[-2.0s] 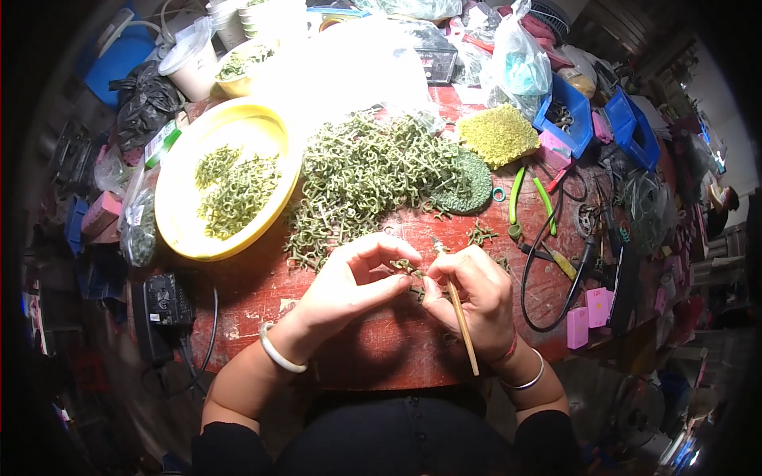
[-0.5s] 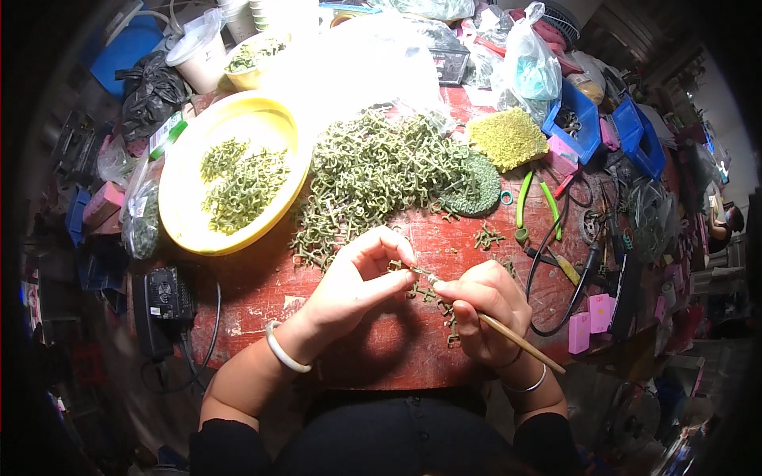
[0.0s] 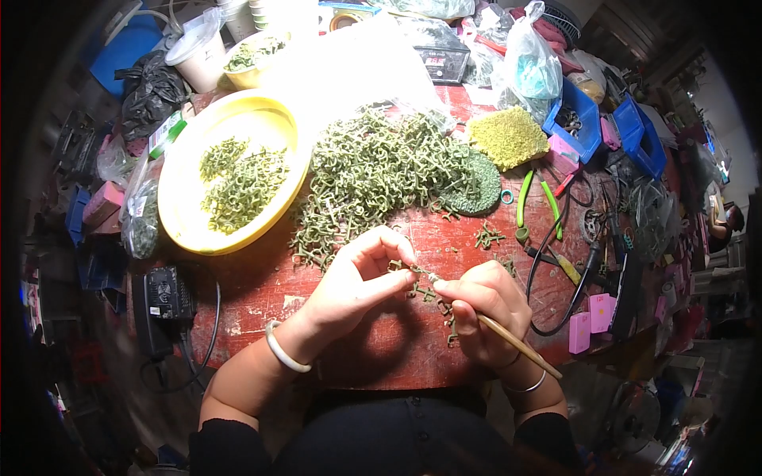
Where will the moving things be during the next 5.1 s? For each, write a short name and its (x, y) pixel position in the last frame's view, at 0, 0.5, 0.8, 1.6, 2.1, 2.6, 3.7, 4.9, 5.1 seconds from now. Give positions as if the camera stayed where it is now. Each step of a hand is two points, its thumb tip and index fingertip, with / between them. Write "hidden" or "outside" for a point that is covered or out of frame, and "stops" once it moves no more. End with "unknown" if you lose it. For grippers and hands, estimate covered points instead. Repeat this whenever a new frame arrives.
wooden-handled craft knife: (489, 321) (489, 326) (490, 324) (486, 327) (483, 329) (488, 323) (471, 295) (461, 293) (458, 295)
small olive-green plastic piece: (405, 268) (405, 268) (405, 267) (405, 268) (405, 269) (406, 269) (420, 253) hidden hidden

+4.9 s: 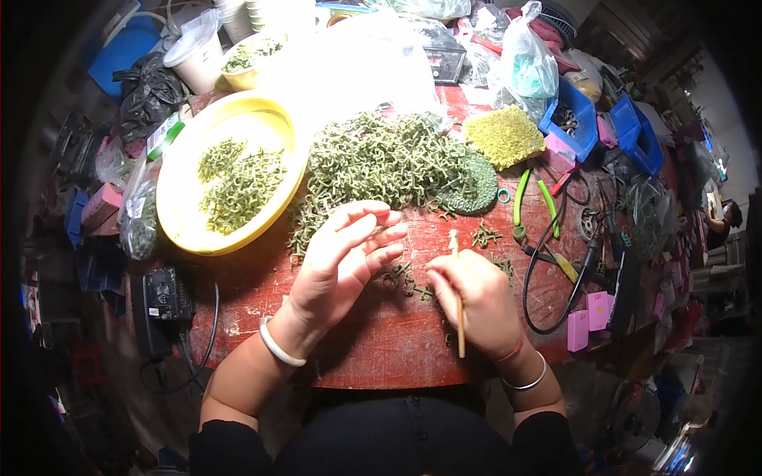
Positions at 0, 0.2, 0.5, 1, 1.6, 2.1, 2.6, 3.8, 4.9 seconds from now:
wooden-handled craft knife: (458, 292) (455, 294) (449, 299) (435, 280) (463, 283) (462, 289) (483, 314) (473, 325) (476, 323)
small olive-green plastic piece: hidden hidden hidden (400, 269) (415, 260) (411, 269) (401, 257) stops
left hand: (365, 217)/(383, 208) (366, 224)/(381, 226) (382, 233)/(385, 233) (391, 237)/(391, 241) (411, 272)/(418, 251) (414, 277)/(422, 263) (405, 260)/(406, 248) stops
right hand: (437, 275)/(436, 265) (435, 284)/(437, 275) (432, 292)/(435, 283) (419, 274)/(414, 259) (435, 276)/(440, 265) (434, 283)/(440, 271) (443, 289)/(442, 270) (433, 297)/(432, 277) (435, 297)/(436, 276)

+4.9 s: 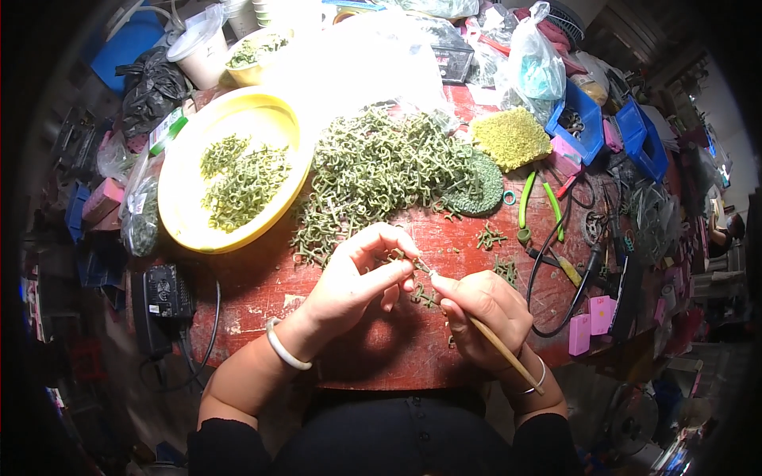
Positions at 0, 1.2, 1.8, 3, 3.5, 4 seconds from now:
right hand: (440, 299)/(441, 279) (440, 298)/(443, 279) (442, 298)/(442, 282) (439, 302)/(440, 281) (437, 302)/(439, 282) (446, 285)/(452, 264)

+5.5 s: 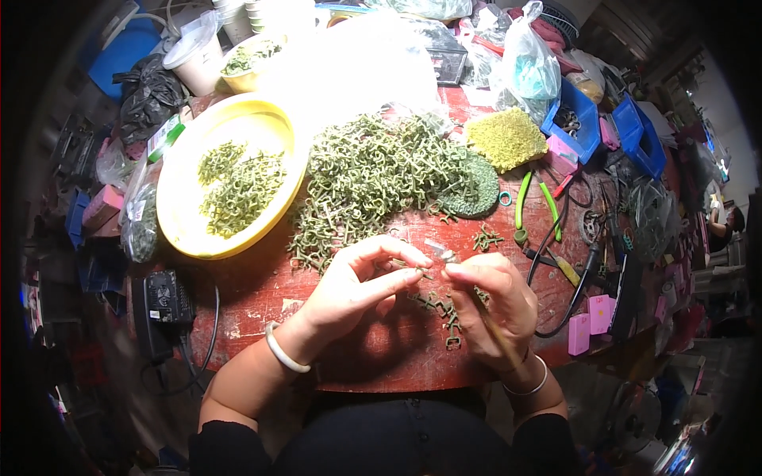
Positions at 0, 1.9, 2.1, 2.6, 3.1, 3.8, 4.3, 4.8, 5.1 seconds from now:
wooden-handled craft knife: (481, 307) (503, 312) (502, 314) (509, 305) (506, 311) (506, 314) (514, 296) (503, 292) (465, 305)
right hand: (456, 293)/(458, 264) (448, 301)/(446, 285) (448, 302)/(445, 286) (454, 296)/(452, 277) (451, 298)/(451, 280) (450, 297)/(452, 281) (461, 290)/(455, 279) (463, 271)/(461, 258) (438, 283)/(443, 269)

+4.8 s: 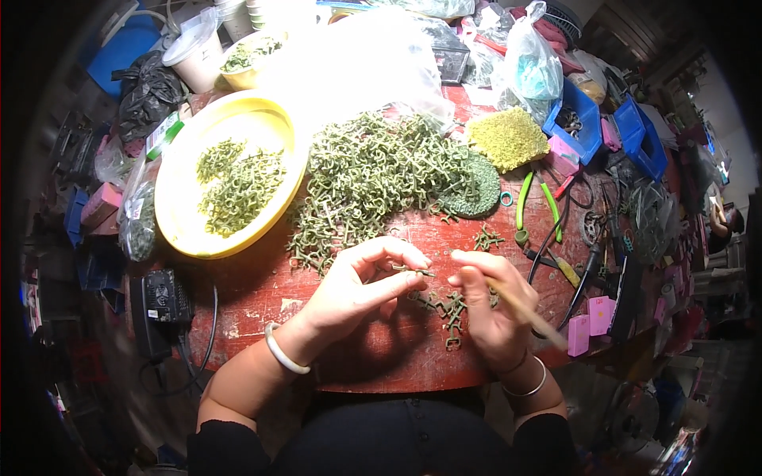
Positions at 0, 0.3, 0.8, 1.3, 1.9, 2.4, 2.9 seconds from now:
wooden-handled craft knife: (505, 294) (465, 306) (466, 307) (474, 302) (473, 303) (476, 302) (502, 284)
left hand: (415, 280)/(421, 266) (417, 279)/(421, 266) (418, 284)/(425, 259) (417, 281)/(426, 239) (416, 278)/(424, 252) (417, 280)/(429, 251) (393, 251)/(404, 236)
right hand: (464, 272)/(462, 259) (439, 284)/(444, 270) (440, 285)/(446, 272) (448, 277)/(451, 270) (447, 275)/(450, 274) (450, 273)/(452, 272) (477, 248)/(468, 242)

